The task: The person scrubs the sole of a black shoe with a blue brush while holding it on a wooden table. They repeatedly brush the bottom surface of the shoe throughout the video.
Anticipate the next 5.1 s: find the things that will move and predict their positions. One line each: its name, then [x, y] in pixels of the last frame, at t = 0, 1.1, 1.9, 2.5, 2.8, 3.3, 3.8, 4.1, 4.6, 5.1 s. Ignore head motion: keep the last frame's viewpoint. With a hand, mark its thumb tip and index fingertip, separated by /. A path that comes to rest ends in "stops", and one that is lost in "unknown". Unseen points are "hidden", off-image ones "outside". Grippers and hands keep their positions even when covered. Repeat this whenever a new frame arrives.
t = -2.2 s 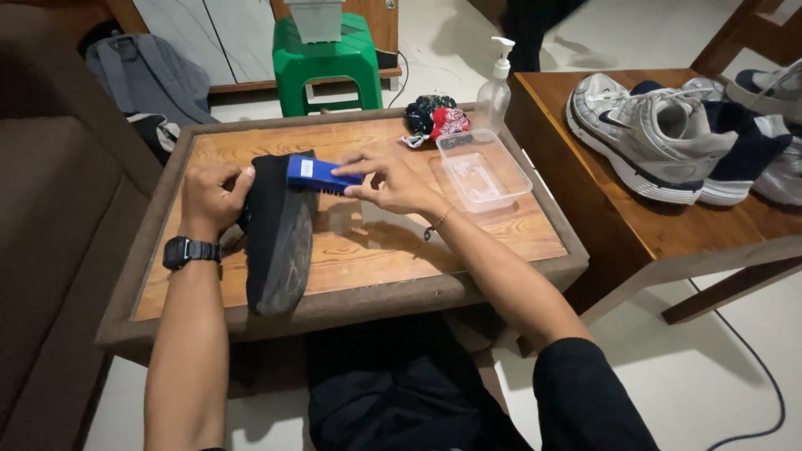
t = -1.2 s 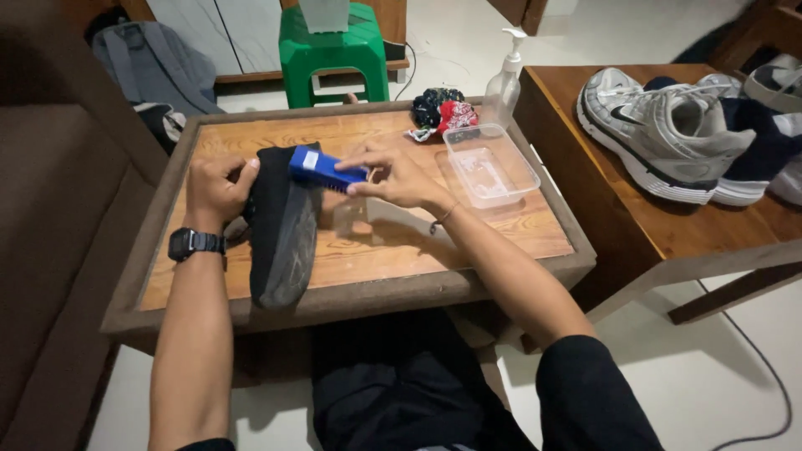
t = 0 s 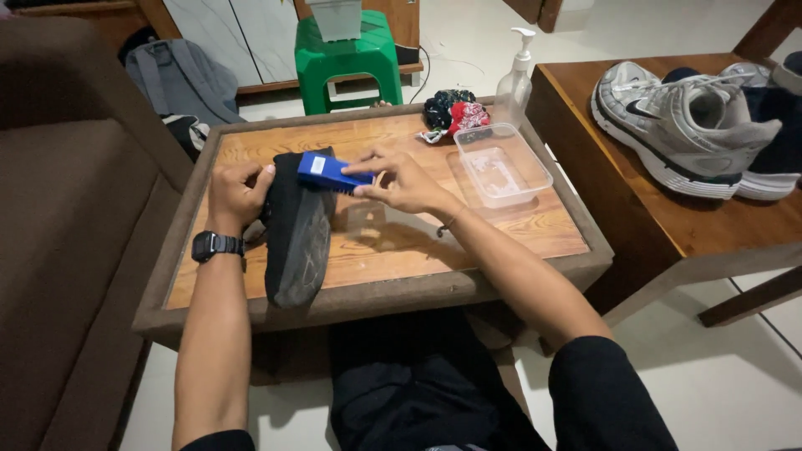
blue scrub brush: [333, 174] [322, 182] [327, 168] [319, 179] [324, 178] [324, 168] [333, 155] [332, 174] [327, 171] [332, 164]
black shoe with gray sole: [298, 227] [283, 218] [291, 222] [282, 222] stops
left hand: [275, 168]/[260, 189] [258, 165]/[263, 189] [274, 163]/[271, 191] [266, 166]/[267, 172] [265, 164]/[261, 181] [262, 166]/[263, 172] [262, 165]/[257, 179] [261, 165]/[257, 178] [261, 166]/[265, 167] [260, 164]/[264, 174]
right hand: [356, 195]/[343, 171] [348, 195]/[330, 177] [348, 180]/[335, 161] [342, 187]/[334, 171] [354, 191]/[342, 175] [353, 186]/[343, 168] [358, 178]/[350, 160] stops

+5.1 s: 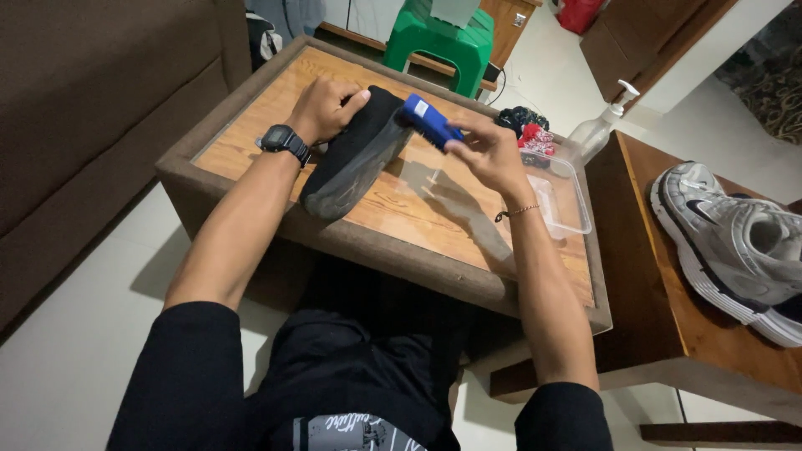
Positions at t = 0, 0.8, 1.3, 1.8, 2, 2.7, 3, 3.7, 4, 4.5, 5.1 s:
right hand: [449, 147]/[447, 125] [448, 145]/[454, 120] [448, 149]/[452, 127] [454, 145]/[457, 116] [449, 149]/[451, 123] [449, 154]/[454, 123] [440, 162]/[455, 96] [434, 139]/[433, 112] [432, 151]/[415, 122] [435, 147]/[432, 127] [436, 147]/[431, 124]

